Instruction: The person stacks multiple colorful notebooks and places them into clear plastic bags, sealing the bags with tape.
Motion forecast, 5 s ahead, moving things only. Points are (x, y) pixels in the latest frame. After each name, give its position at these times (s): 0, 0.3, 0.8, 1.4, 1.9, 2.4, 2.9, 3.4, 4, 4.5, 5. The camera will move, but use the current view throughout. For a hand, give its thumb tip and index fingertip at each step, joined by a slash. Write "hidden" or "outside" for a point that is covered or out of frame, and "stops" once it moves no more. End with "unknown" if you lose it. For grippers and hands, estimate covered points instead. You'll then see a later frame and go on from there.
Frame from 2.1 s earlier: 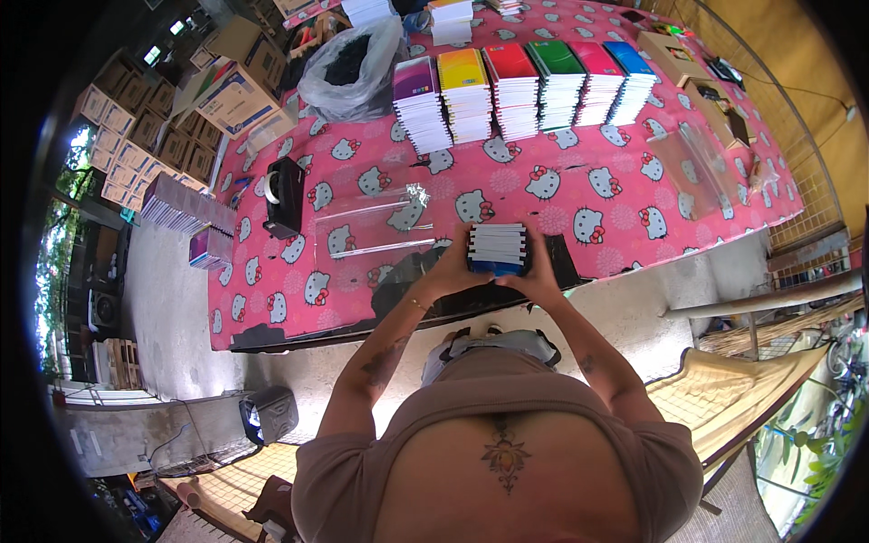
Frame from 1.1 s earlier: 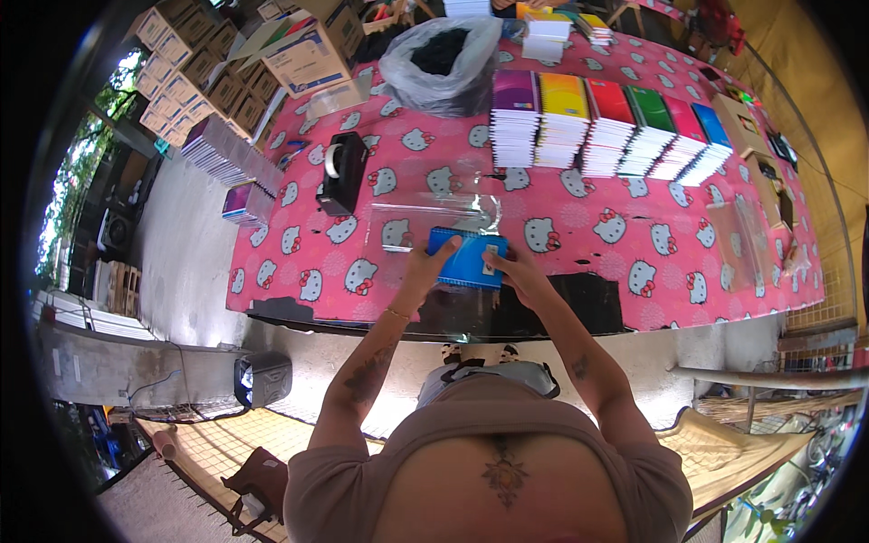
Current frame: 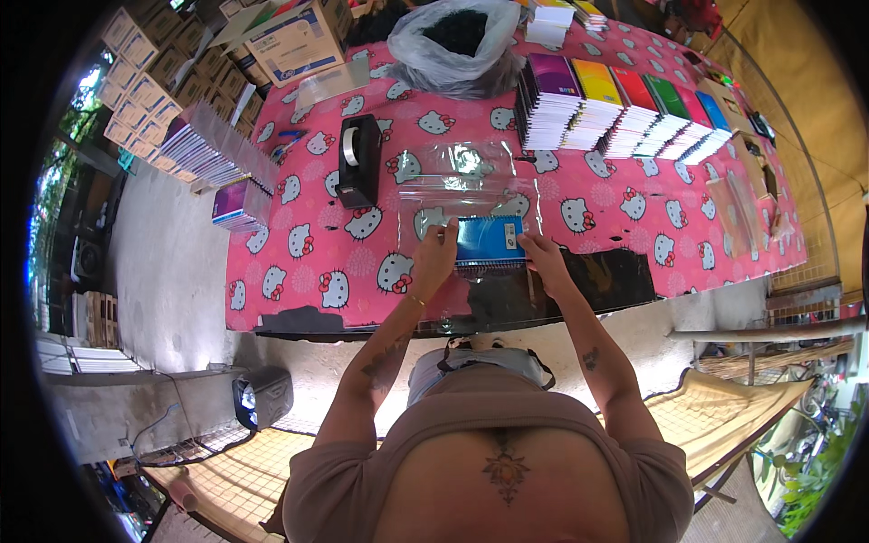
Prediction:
clear plastic wrapper: (472, 244) (472, 244) (474, 255) (470, 256) (470, 233) (480, 224) (478, 218) (474, 234) (470, 239) stops
left hand: (454, 221)/(446, 233) (440, 234)/(438, 242) (443, 307)/(441, 297) (444, 308)/(442, 302) (438, 228)/(432, 229) (477, 193)/(474, 183) (474, 192)/(482, 182) (472, 243)/(479, 229) (475, 250)/(478, 233) (405, 231)/(397, 215) (342, 206)/(342, 206)
right hand: (520, 237)/(517, 235) (521, 243)/(520, 239) (516, 302)/(515, 294) (518, 309)/(516, 303) (483, 280)/(482, 258) (476, 281)/(473, 256) (476, 280)/(472, 255) (471, 287)/(471, 261) (519, 249)/(528, 215) (497, 269)/(497, 241) (499, 269)/(497, 241)

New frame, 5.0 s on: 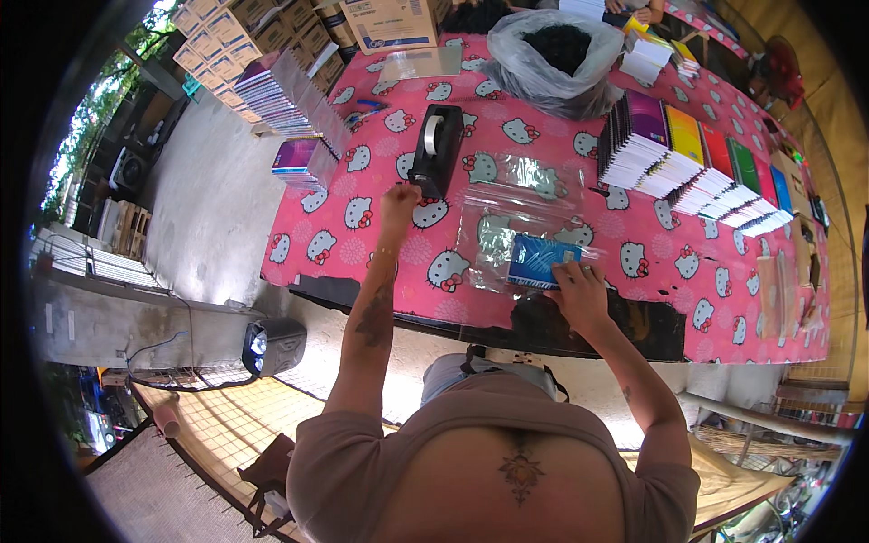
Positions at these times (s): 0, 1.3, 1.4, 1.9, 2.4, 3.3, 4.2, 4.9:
stack of colorful spiral notebooks: (545, 262) (537, 238) (521, 239) (540, 251) (525, 261) (530, 245) (534, 244) (518, 249)
left hand: (412, 190)/(411, 189) (506, 248)/(506, 235) (489, 238)/(487, 220) (421, 170)/(423, 172) (496, 230)/(506, 215) (532, 216)/(522, 179) (529, 225)/(523, 193) (393, 188)/(386, 189)
right hand: (550, 293)/(556, 266) (576, 186)/(555, 199) (574, 213)/(556, 203) (539, 250)/(531, 230) (515, 262)/(510, 231) (546, 225)/(542, 198) (542, 225)/(549, 193) (527, 225)/(538, 201)

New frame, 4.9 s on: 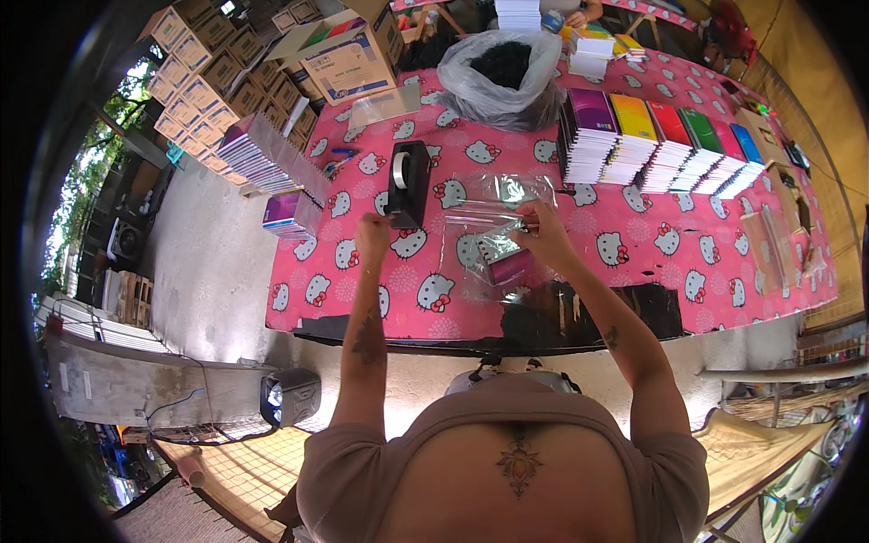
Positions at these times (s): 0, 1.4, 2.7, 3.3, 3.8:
stack of colorful spiral notebooks: (508, 258) (524, 243) (520, 271) (534, 267) (535, 268)
clear plastic wrapper: (508, 254) (527, 243) (511, 265) (530, 262) (535, 261)
left hand: (391, 219)/(385, 220) (505, 259)/(491, 232) (476, 231)/(484, 216) (537, 232)/(546, 226) (537, 239)/(541, 205)
right hand: (513, 235)/(521, 211) (551, 249)/(542, 229) (513, 259)/(521, 232) (540, 286)/(539, 252) (525, 287)/(522, 256)

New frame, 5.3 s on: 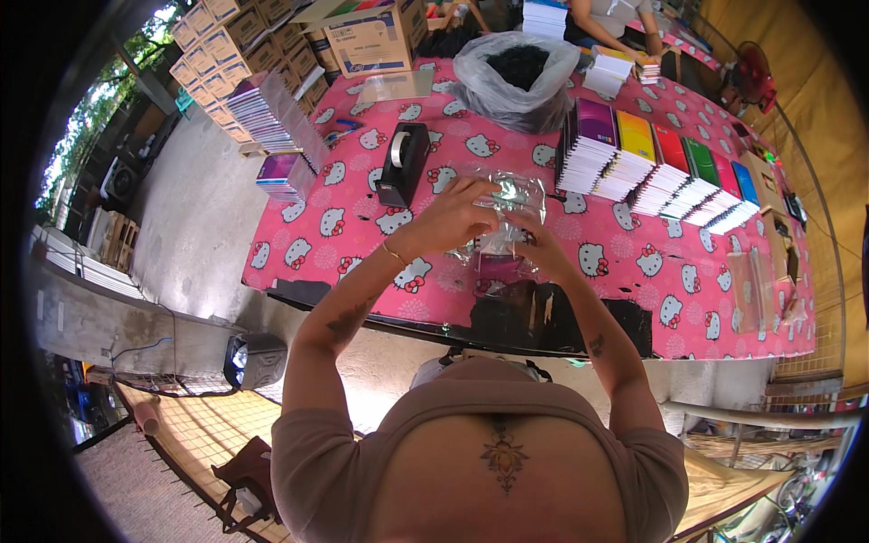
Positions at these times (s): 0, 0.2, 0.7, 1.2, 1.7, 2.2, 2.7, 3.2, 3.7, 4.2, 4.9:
left hand: (477, 221)/(506, 221) (479, 214)/(512, 206) (499, 218)/(512, 219) (493, 221)/(504, 219) (515, 227)/(514, 181) (501, 239)/(498, 190) (488, 256)/(499, 237) (501, 229)/(496, 211) (390, 177)/(389, 178) (436, 174)/(429, 177) (466, 236)/(472, 219)
right hand: (511, 247)/(503, 218) (510, 249)/(504, 212) (500, 225)/(499, 207) (525, 235)/(526, 219) (505, 240)/(509, 210) (507, 231)/(501, 216) (506, 256)/(508, 224) (509, 238)/(516, 217) (509, 234)/(516, 220) (512, 235)/(520, 222) (531, 234)/(533, 213)

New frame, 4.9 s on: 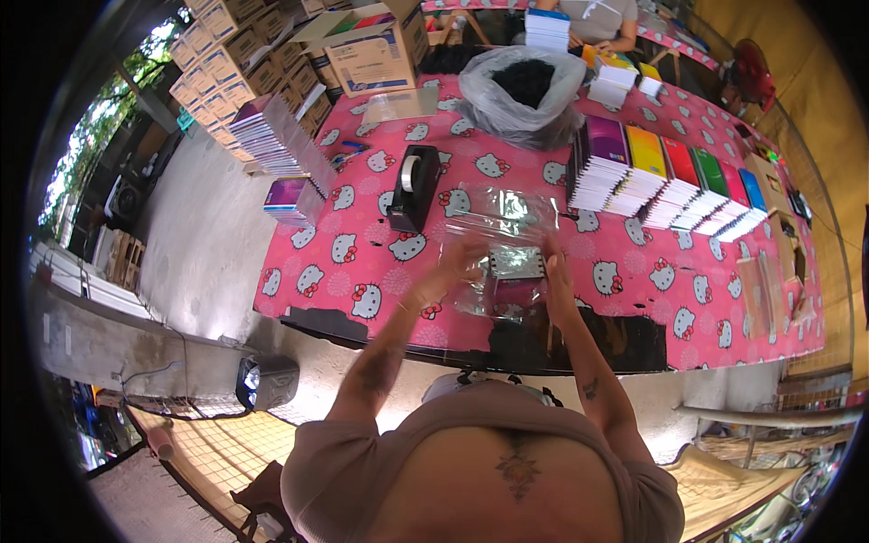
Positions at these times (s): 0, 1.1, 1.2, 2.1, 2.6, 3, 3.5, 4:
stack of colorful spiral notebooks: (517, 274) (278, 190) stops
clear plastic wrapper: (517, 271) (278, 190) stops
blue spiral notebook: (752, 189) (752, 189) (752, 189) (733, 282) (757, 303) stops
pink spiral notebook: (733, 182) (733, 182) (733, 182) (732, 232) (693, 294) hidden hidden hidden
green spiral notebook: (710, 172) (710, 172) (710, 172) (710, 172) (708, 173) (686, 301) hidden hidden
yellow spiral notebook: (646, 151) (646, 151) (646, 151) (646, 151) (647, 150) (687, 291) (685, 295) hidden
red spiral notebook: (680, 162) (680, 162) (680, 162) (680, 162) (680, 162) (680, 162) (746, 270) (795, 303)
left hand: (482, 263)/(487, 245) (442, 190)/(423, 168) (525, 212)/(518, 182) (719, 253)/(730, 236) (640, 179)/(644, 151) (674, 321)/(684, 304) (716, 208)/(716, 186) (711, 197)/(718, 179)
right hand: (546, 257)/(547, 236) (501, 291)/(509, 266) (534, 274)/(545, 249) (723, 285)/(723, 279) (711, 202)/(708, 182) (693, 298)/(697, 280) (698, 302)/(699, 289) (753, 218)/(751, 201)

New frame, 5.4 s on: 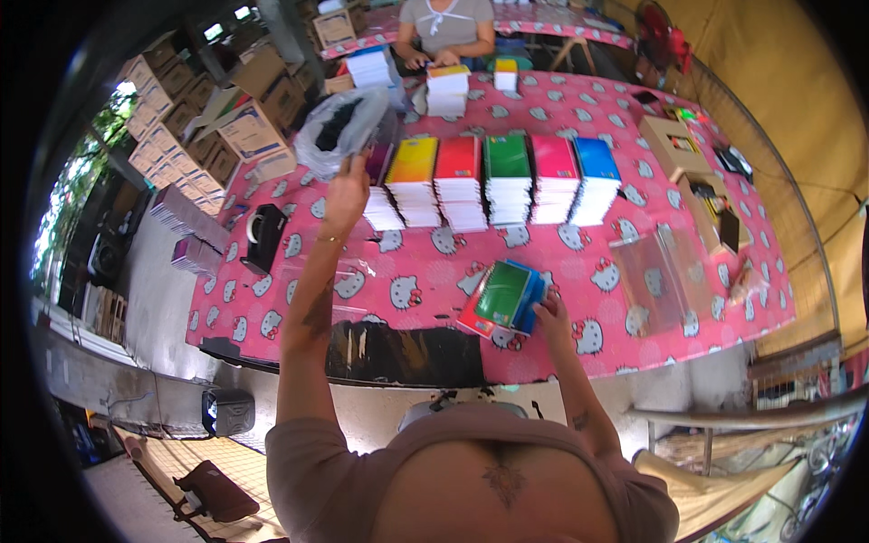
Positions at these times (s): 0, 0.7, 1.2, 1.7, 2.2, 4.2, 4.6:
purple spiral notebook: (375, 163) (487, 294) hidden hidden hidden hidden hidden
stack of colorful spiral notebooks: hidden (489, 293) (350, 328) (356, 329) (367, 330) (327, 305) (327, 305)
left hand: (363, 173)/(366, 153) (475, 295)/(472, 278) (367, 353)/(359, 311) (374, 352)/(363, 296) (367, 354)/(351, 295) (303, 345)/(304, 338) (322, 268)/(324, 265)
right hand: (536, 306)/(547, 293) (487, 285)/(502, 283) (376, 349)/(399, 296) (352, 347)/(383, 308) (362, 343)/(381, 311) (360, 352)/(359, 347) (312, 339)/(316, 315)

